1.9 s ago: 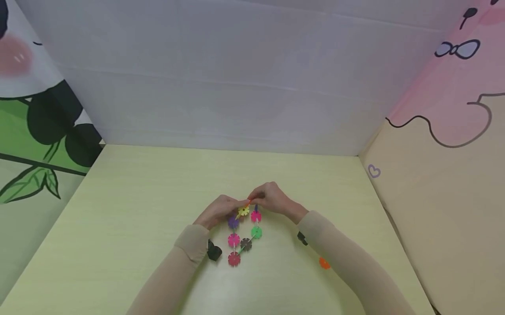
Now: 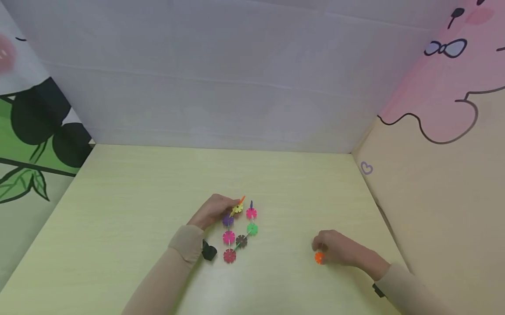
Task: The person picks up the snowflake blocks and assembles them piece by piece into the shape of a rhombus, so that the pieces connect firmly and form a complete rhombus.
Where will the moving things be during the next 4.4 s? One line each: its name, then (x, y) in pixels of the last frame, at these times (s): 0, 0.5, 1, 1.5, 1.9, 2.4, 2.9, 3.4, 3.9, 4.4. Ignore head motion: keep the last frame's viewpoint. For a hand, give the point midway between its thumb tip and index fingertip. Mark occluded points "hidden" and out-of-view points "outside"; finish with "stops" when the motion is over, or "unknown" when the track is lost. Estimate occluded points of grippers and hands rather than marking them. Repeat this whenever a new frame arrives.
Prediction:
orange snowflake block: (320, 257) (320, 256) (311, 239) (283, 205) (266, 196) (251, 191) (248, 192) stops
right hand: (310, 256) (313, 258) (304, 236) (276, 203) (259, 193) (245, 188) (243, 190) stops

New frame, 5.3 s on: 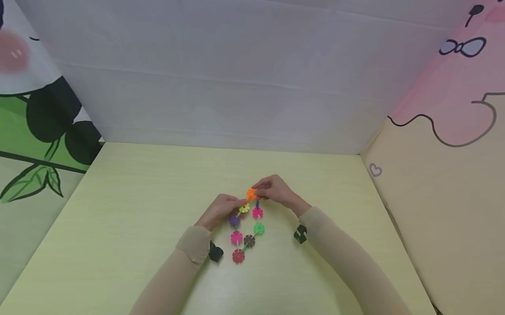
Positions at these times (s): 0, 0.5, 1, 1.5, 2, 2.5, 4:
right hand: (247, 191) (245, 192) (243, 192) (245, 203) (245, 208) stops

